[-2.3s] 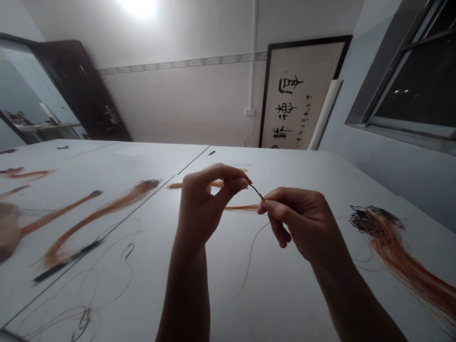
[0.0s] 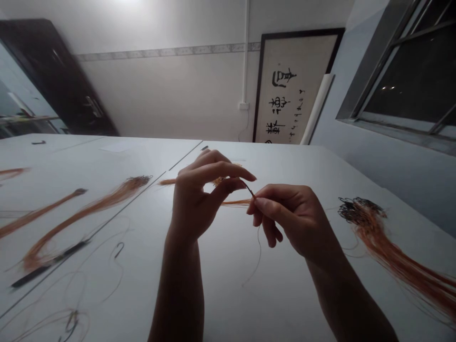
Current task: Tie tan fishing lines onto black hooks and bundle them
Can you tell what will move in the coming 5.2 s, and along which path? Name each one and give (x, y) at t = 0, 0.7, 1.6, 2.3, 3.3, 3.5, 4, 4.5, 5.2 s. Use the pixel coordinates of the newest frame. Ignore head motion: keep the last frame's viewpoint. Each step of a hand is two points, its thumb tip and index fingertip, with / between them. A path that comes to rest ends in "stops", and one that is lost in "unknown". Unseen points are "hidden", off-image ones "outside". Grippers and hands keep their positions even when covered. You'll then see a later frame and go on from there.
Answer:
black hook with tan line: (252, 193) (250, 198) (251, 198) (252, 199) (253, 199) (254, 199) (254, 199) (254, 199) (254, 207)
left hand: (249, 182)/(255, 184) (246, 177)/(248, 191) (248, 176)/(249, 190) (250, 177)/(249, 191) (252, 179)/(251, 191) (253, 178)/(252, 192) (252, 176)/(251, 191) (247, 177)/(252, 192) (250, 203)/(259, 191)
right hand: (254, 202)/(252, 217) (252, 207)/(249, 220) (253, 209)/(250, 221) (252, 209)/(251, 221) (254, 210)/(255, 223) (254, 209)/(255, 223) (254, 208)/(255, 222) (254, 207)/(253, 222) (257, 201)/(261, 203)

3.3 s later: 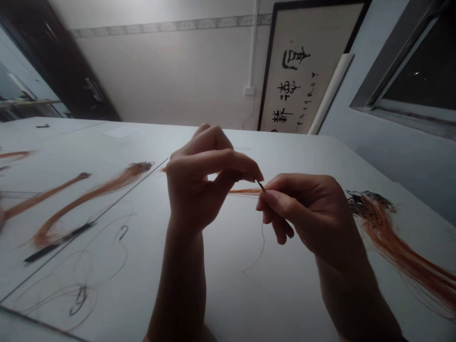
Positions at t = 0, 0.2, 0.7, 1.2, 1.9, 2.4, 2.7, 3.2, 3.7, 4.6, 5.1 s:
black hook with tan line: (261, 186) (262, 186) (262, 186) (262, 186) (259, 196) (273, 206) (273, 210) (272, 191) (303, 179) (293, 190) (284, 186)
left hand: (261, 161)/(258, 177) (262, 160)/(260, 177) (261, 159)/(259, 176) (255, 160)/(260, 178) (255, 191)/(266, 178) (273, 197)/(286, 172) (273, 197)/(290, 175) (290, 202)/(285, 157) (242, 185)/(245, 173) (253, 190)/(250, 182) (260, 197)/(257, 186)
right hand: (260, 198)/(261, 213) (261, 197)/(261, 213) (261, 197)/(262, 212) (260, 195)/(260, 212) (263, 189)/(266, 192) (272, 200)/(274, 200) (272, 204)/(272, 205) (276, 192)/(280, 197) (305, 170)/(302, 172) (294, 186)/(298, 182) (284, 181)/(288, 178)

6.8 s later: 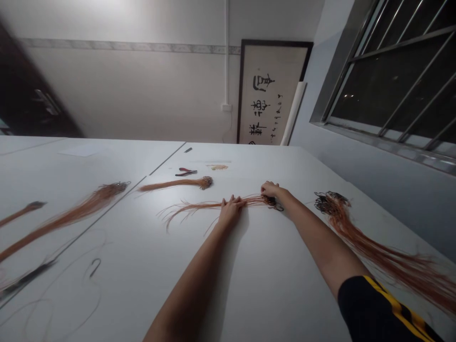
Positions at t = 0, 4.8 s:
right hand: (259, 188)/(260, 186) (324, 186)/(328, 184)

